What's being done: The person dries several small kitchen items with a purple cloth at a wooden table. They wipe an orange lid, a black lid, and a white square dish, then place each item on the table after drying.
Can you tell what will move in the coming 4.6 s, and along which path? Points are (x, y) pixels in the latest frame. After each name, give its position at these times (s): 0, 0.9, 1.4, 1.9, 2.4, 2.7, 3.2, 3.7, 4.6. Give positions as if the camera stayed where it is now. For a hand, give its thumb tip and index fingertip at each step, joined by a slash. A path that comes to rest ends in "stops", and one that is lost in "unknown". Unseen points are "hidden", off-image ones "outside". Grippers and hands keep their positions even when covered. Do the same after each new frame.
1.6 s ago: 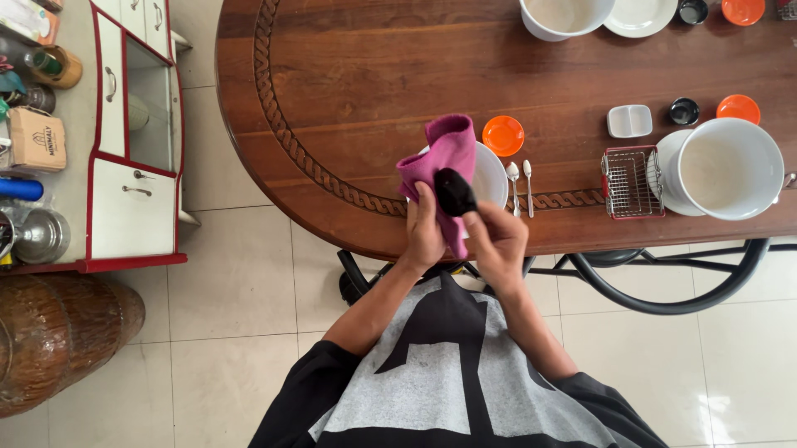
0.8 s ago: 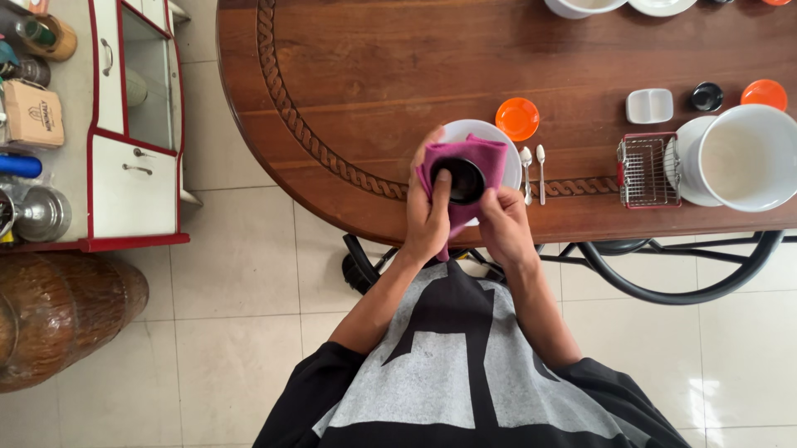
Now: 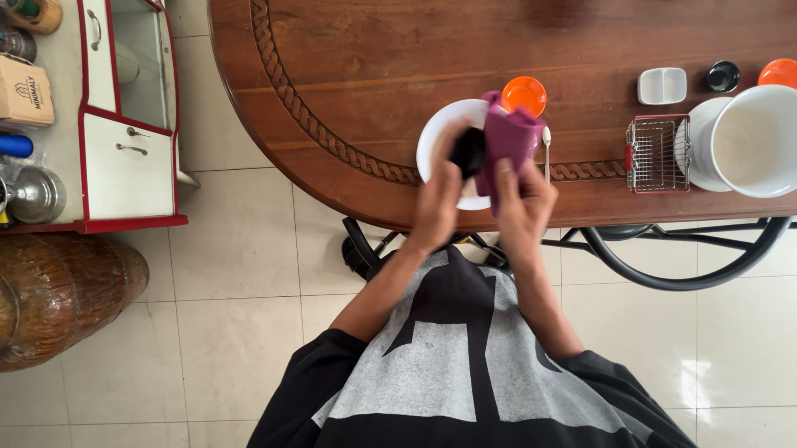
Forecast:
purple cloth: (508, 146) (500, 169) (506, 165) (525, 167) (519, 174) (508, 181) (509, 184) (488, 195) (460, 214)
small black round dish: (468, 152) (476, 162) (488, 170) (502, 176) (497, 182) (482, 170) (480, 174) (462, 179) (443, 204)
left hand: (452, 166)/(456, 124) (470, 182)/(480, 136) (481, 191)/(486, 144) (489, 191)/(503, 149) (492, 200)/(498, 157) (494, 197)/(482, 139) (497, 204)/(476, 142) (469, 210)/(460, 144) (439, 229)/(440, 170)
right hand: (505, 162)/(497, 158) (500, 197)/(486, 172) (512, 186)/(485, 174) (521, 195)/(501, 174) (518, 199)/(496, 180) (517, 205)/(492, 185) (520, 212)/(491, 186) (481, 224)/(475, 203) (454, 240)/(448, 224)

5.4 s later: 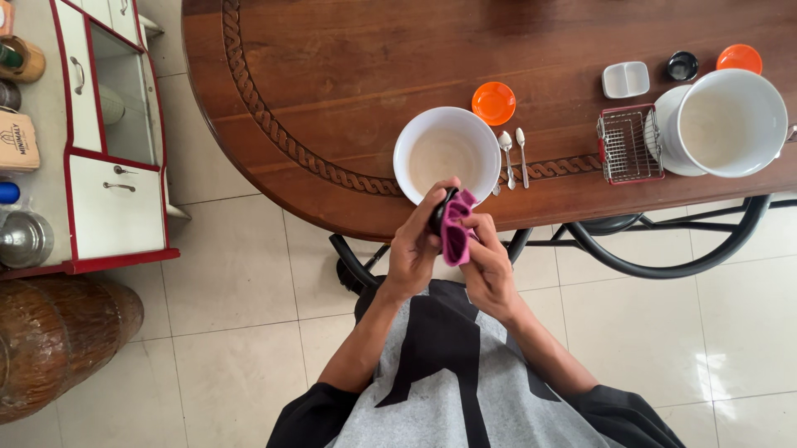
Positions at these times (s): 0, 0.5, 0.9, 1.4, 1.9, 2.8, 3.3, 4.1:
purple cloth: (457, 227) (460, 229) (458, 230) (443, 242) (446, 240) (448, 212) (443, 208) (427, 227)
small black round dish: (442, 214) (443, 220) (442, 214) (429, 202) (429, 217) (421, 220) (415, 223) hidden
left hand: (441, 237)/(442, 188) (450, 247)/(446, 207) (444, 241)/(443, 194) (423, 231)/(424, 180) (429, 240)/(426, 194) (420, 237)/(418, 187) (412, 236)/(413, 188) (401, 212)/(416, 221)
right hand: (457, 252)/(442, 238) (467, 245)/(454, 233) (464, 247)/(451, 226) (451, 256)/(438, 241) (453, 250)/(434, 232) (457, 234)/(437, 209) (449, 232)/(430, 208) (438, 249)/(416, 229)

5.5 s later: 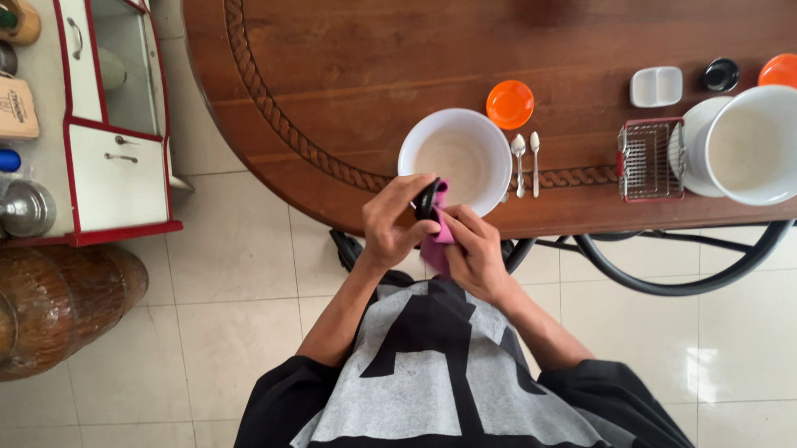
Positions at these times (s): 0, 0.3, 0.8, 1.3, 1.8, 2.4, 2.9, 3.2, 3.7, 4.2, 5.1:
purple cloth: (438, 234) (451, 235) (513, 175) (548, 176) (545, 174) (477, 123) (322, 195) (357, 205) (496, 220) (556, 228) (571, 324)
small black round dish: (426, 202) (440, 192) (408, 121) (436, 104) (432, 112) (438, 96) stops
small orange saucer: (509, 105) (509, 105) (509, 105) (509, 105) (509, 105) (509, 105) (486, 103) (478, 102) (501, 101) stops
left hand: (437, 225)/(427, 177) (453, 227)/(441, 172) (420, 136)/(401, 100) (438, 123)/(434, 86) (430, 132)/(432, 95) (452, 139)/(454, 91) (340, 205)/(328, 193) (372, 221)/(364, 205) (518, 237)/(487, 186) (559, 247)/(532, 225) (563, 318)/(562, 309)
right hand: (450, 240)/(433, 217) (459, 221)/(447, 201) (528, 173)/(525, 158) (564, 167)/(563, 153) (562, 167)/(560, 154) (484, 127)/(479, 111) (485, 139)/(503, 71) (476, 133)/(499, 69) (526, 187)/(493, 181) (580, 219)/(571, 211) (586, 336)/(572, 306)

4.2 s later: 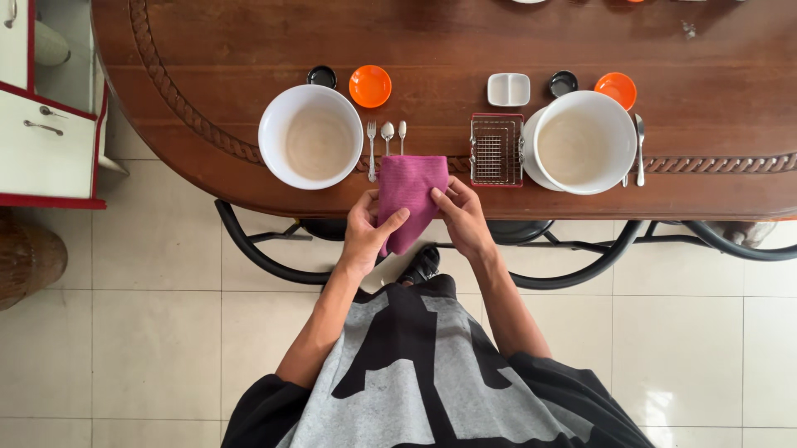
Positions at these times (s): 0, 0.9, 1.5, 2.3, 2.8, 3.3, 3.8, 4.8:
purple cloth: (411, 197) (423, 289) (476, 264) (621, 146) (661, 81) (653, 99) (672, 85) (576, 160)
white square divided dish: hidden hidden hidden outside outside outside outside (640, 204)
left hand: (405, 211)/(393, 194) (414, 282)/(421, 277) (452, 261)/(451, 253) (613, 142)/(606, 140) (597, 19)/(594, 7) outside outside (587, 220)/(568, 157)
right hand: (433, 191)/(428, 184) (428, 298)/(426, 273) (493, 262)/(479, 257) (644, 145)/(622, 133) (688, 80)/(666, 71) (682, 96)/(662, 90) (704, 85)/(679, 74) (581, 184)/(544, 170)

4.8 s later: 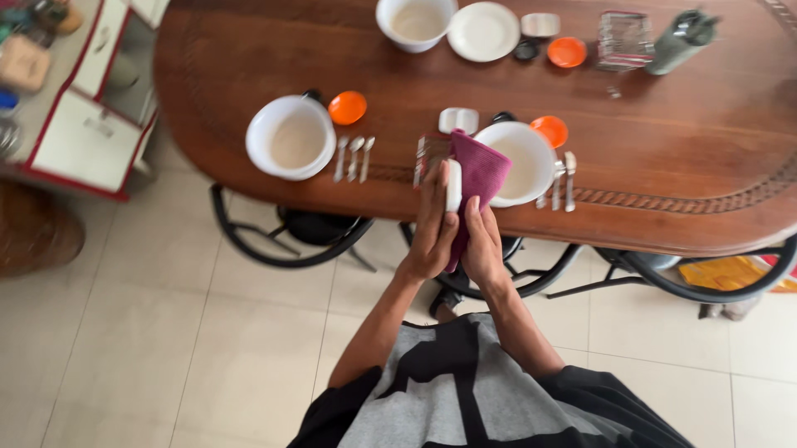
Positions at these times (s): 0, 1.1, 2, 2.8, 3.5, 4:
purple cloth: (477, 180) (263, 235) (172, 97) (197, 91) (205, 83) (210, 83)
white square divided dish: (452, 185) (198, 282) (107, 99) (76, 77) (113, 85) (132, 88)
left hand: (451, 213)/(444, 166) (248, 280)/(229, 244) (166, 131)/(168, 106) (147, 110)/(172, 89) (176, 116)/(203, 98) (188, 122)/(214, 99)
right hand: (477, 199)/(456, 189) (278, 265)/(270, 240) (176, 115)/(187, 93) (191, 121)/(207, 104) (199, 114)/(222, 89) (207, 109)/(230, 82)

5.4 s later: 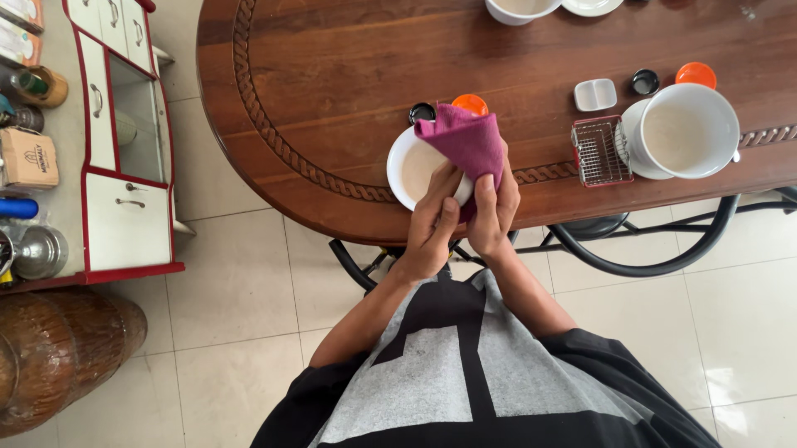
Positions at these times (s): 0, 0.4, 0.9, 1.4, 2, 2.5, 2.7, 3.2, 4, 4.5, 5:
purple cloth: (468, 149) (453, 151) (450, 155) (481, 129) (488, 128) (477, 135) (466, 148) (471, 158) (475, 170) (476, 171) (478, 162)
white square divided dish: (463, 188) (451, 192) (455, 177) (458, 162) (469, 167) (472, 173) hidden hidden hidden hidden (473, 192)
left hand: (449, 199)/(465, 164) (439, 196)/(455, 163) (440, 192)/(453, 160) (452, 173)/(463, 129) (453, 175)/(469, 137) (461, 185)/(472, 151) (468, 175)/(479, 158) (469, 187)/(480, 175) (473, 194)/(484, 178) (473, 196)/(484, 179) (460, 203)/(477, 191)
right hand: (484, 177)/(482, 137) (472, 183)/(467, 138) (469, 191)/(467, 150) (483, 179)/(479, 146) (503, 167)/(490, 146) (498, 160)/(483, 125) (482, 185)/(476, 147) (486, 184)/(478, 154) (476, 205)/(482, 175) (486, 200)/(493, 169) (488, 183)/(486, 146)

